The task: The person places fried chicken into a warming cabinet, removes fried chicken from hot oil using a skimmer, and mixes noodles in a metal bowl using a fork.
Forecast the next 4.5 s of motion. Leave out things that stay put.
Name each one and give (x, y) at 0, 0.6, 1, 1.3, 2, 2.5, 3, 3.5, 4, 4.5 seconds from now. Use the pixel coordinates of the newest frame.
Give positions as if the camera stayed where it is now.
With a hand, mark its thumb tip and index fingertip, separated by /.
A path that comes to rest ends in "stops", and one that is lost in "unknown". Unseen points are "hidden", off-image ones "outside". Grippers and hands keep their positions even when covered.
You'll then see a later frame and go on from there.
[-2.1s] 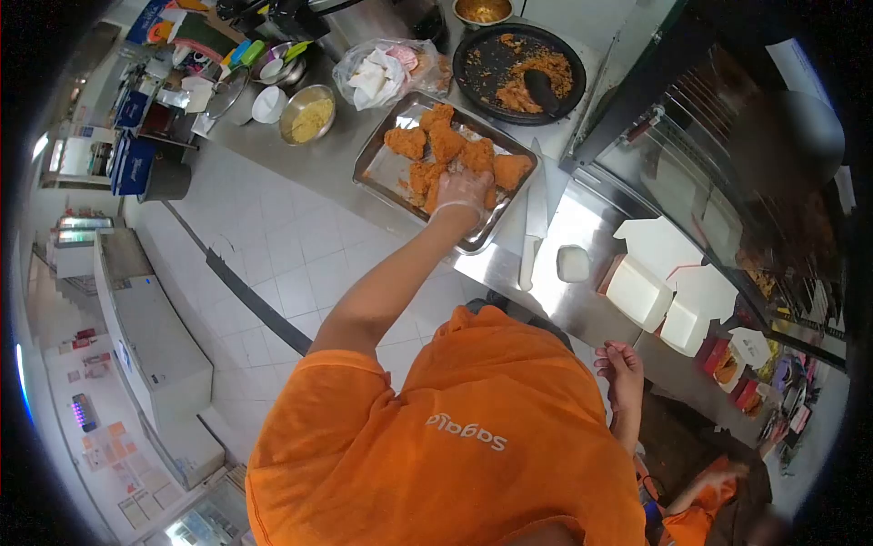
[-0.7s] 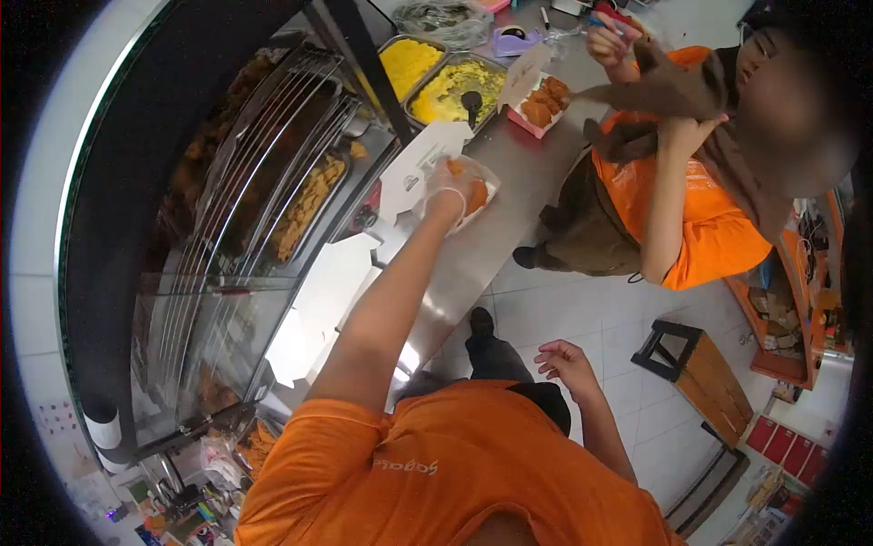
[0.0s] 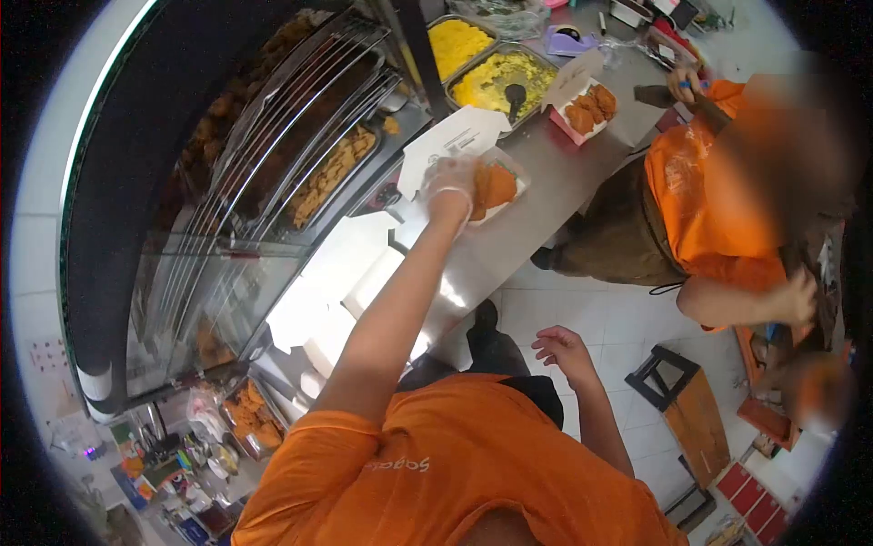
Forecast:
metal tray of fried chicken: (254, 420) (254, 420) (254, 420) (254, 420) (258, 419) (271, 422) (274, 440) (279, 412) (254, 349) (237, 289)
sliding glass cabinet door: (211, 314) (211, 314) (208, 295) (211, 287) (235, 276) (296, 186) (351, 121) (347, 109) (337, 109) (345, 101)
left hand: (477, 169)/(453, 165) (323, 422)/(340, 411) (242, 452)/(245, 452) (257, 457)/(255, 463) (248, 446)/(248, 448) (273, 462)/(271, 459) (285, 483)/(281, 477) (299, 468)/(298, 466) (271, 382)/(279, 373) (278, 387)/(306, 384)
right hand: (544, 342)/(539, 337) (344, 408)/(343, 403) (193, 389)/(193, 383) (188, 386)/(190, 381) (189, 381)/(190, 376) (206, 333)/(210, 326) (227, 291)/(234, 280) (240, 275)/(246, 265) (237, 276)/(244, 265) (290, 391)/(298, 384)

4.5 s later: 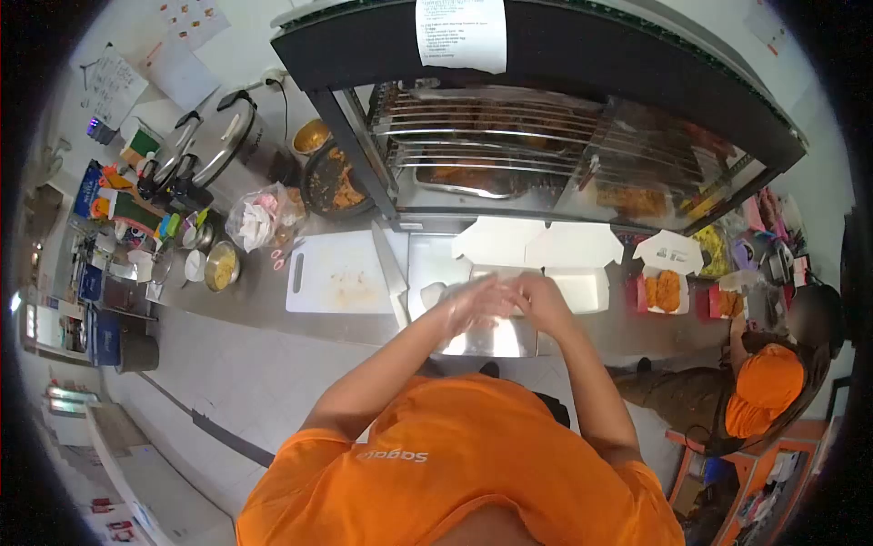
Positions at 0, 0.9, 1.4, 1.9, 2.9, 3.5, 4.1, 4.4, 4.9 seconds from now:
sliding glass cabinet door: (648, 167) (648, 167) (648, 167) (670, 185) hidden hidden hidden hidden hidden
white-handled kitchen knife: (391, 276) (387, 267) (369, 272) (374, 275) (374, 275) hidden hidden hidden hidden
left hand: (495, 276)/(513, 297) (313, 300)/(309, 271) (345, 269)/(354, 263) (283, 386)/(288, 387) (177, 417)/(181, 418) (126, 449)/(132, 448) (67, 409)/(69, 408) (71, 410)/(72, 411) (62, 389)/(62, 388)
right hand: (509, 290)/(514, 291) (367, 302)/(382, 278) (385, 303)/(390, 290) (553, 179)/(581, 173) (237, 374)/(243, 374) (127, 382)/(129, 379) (107, 400)/(108, 399) (91, 403)/(92, 403) (89, 379)/(90, 379)

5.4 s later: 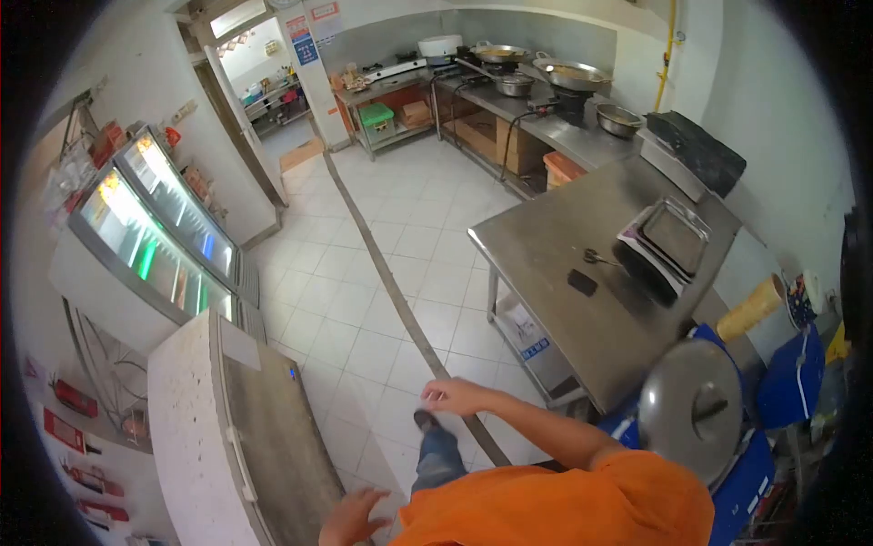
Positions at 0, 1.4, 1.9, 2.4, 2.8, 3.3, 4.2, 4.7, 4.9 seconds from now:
large long-handled mesh strainer: (513, 81) (513, 81) (513, 80) (515, 72) (520, 56) (523, 41) (504, 61) stops
small wire-handled skimmer: hidden (512, 80) (512, 80) (506, 73) (505, 80) (496, 73) stops
left hand: (388, 511)/(381, 497) (375, 138)/(375, 143) (468, 58)/(472, 64) (460, 61)/(464, 60) (448, 51)/(454, 47) (453, 48)/(455, 50) (416, 93)/(414, 94) (406, 108)/(407, 113) (408, 110)/(410, 112)
right hand: (434, 406)/(431, 398) (454, 109)/(455, 111) (499, 75)/(501, 81) (508, 70)/(510, 68) (495, 77)/(501, 74) (474, 44)/(476, 45) (479, 39)/(477, 40) (485, 46)/(484, 47) (482, 46)/(482, 47)

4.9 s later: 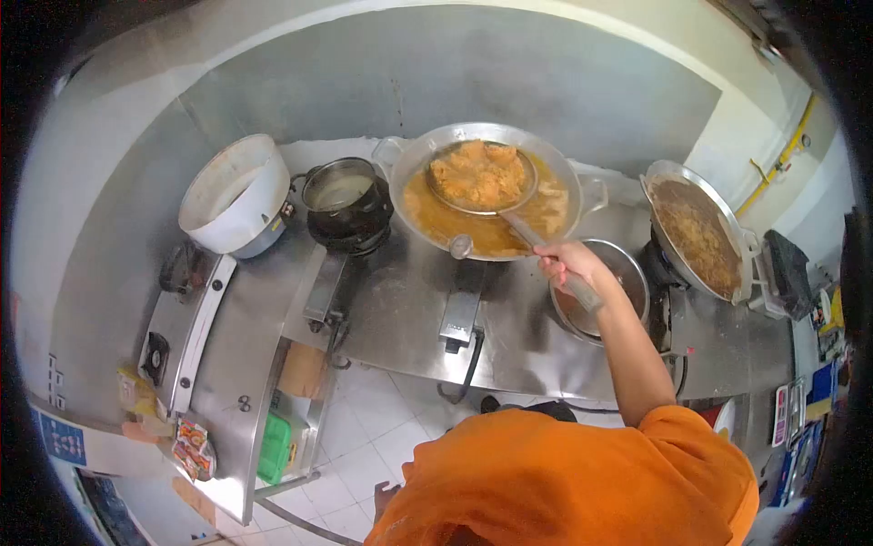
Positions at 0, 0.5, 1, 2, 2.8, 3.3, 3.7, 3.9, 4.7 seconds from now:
large long-handled mesh strainer: (483, 177) (515, 184) (622, 225) (673, 328) (662, 307) (646, 302) (659, 289) (664, 269) (674, 264)
small wire-handled skimmer: (584, 319) (584, 319) (584, 319) hidden (636, 340) (708, 237) (750, 236) (737, 268) (703, 255)
batch of fried chicken pieces: (480, 175) (505, 174) (603, 203) (590, 271) (593, 260) (582, 275) (584, 274) (582, 259) (580, 253)
left hand: (382, 479)/(397, 483) (455, 351)/(452, 348) (457, 359)/(442, 350) (622, 416)/(625, 418) (586, 406)/(585, 415) (580, 408)/(576, 415) (600, 400)/(597, 404) (621, 379)/(616, 384) (632, 366)/(630, 370)
right hand: (537, 251)/(540, 258) (592, 297)/(592, 297) (658, 387)/(654, 376) (630, 401)/(628, 398) (682, 386)/(681, 379) (770, 305)/(769, 287) (762, 271)/(761, 270) (764, 281)/(762, 280) (741, 274)/(734, 271)

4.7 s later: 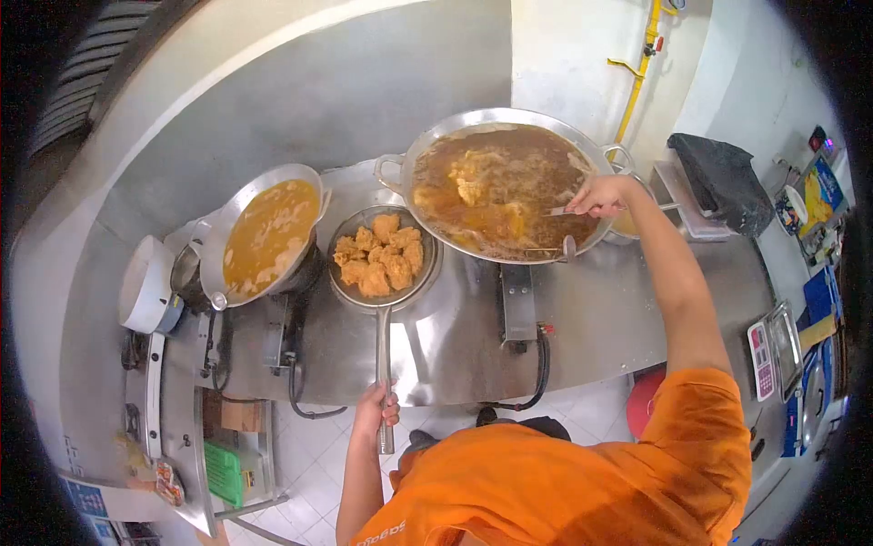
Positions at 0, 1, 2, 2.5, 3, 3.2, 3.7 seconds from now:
large long-handled mesh strainer: (382, 255) (382, 256) (379, 261) (370, 270) (352, 295) (347, 300) (374, 269)
small wire-handled skimmer: (498, 212) (496, 170) (558, 186) (482, 186) (360, 182) (376, 240) (398, 296)
batch of fried chicken pieces: (379, 255) (379, 255) (376, 260) (367, 270) (350, 296) (344, 301) (371, 269)
left hand: (381, 379)/(393, 382) (383, 381)/(392, 383) (380, 385)/(385, 387) (379, 426)/(375, 423) (355, 463)/(356, 458) (352, 467)/(353, 461) (358, 409)/(360, 406)
right hand: (578, 214)/(571, 213) (575, 207)/(572, 198) (651, 235)/(645, 224) (573, 232)/(567, 223) (477, 258)/(461, 236) (454, 297)/(449, 283) (489, 347)/(492, 349)

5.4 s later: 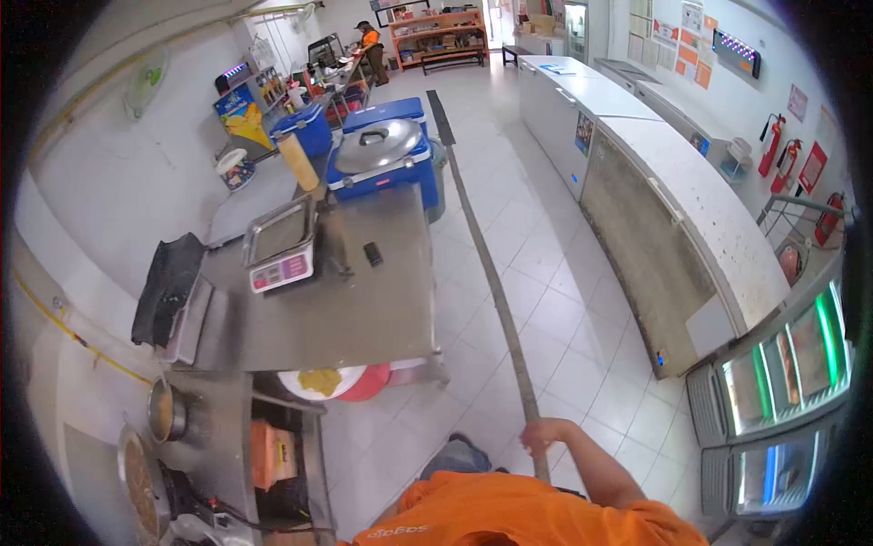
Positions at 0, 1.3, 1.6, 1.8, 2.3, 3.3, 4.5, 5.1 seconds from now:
left hand: (422, 468)/(431, 473) (451, 98)/(449, 100) (421, 89)/(419, 90) (414, 89)/(411, 89) (412, 104)/(412, 109) (378, 69)/(378, 71) (342, 70)/(339, 74) (342, 70)/(339, 73)
right hand: (525, 445)/(521, 443) (531, 136)/(530, 141) (495, 103)/(495, 109) (482, 106)/(484, 110) (459, 87)/(459, 89) (436, 77)/(437, 79) (339, 66)/(339, 67) (340, 65)/(340, 66)

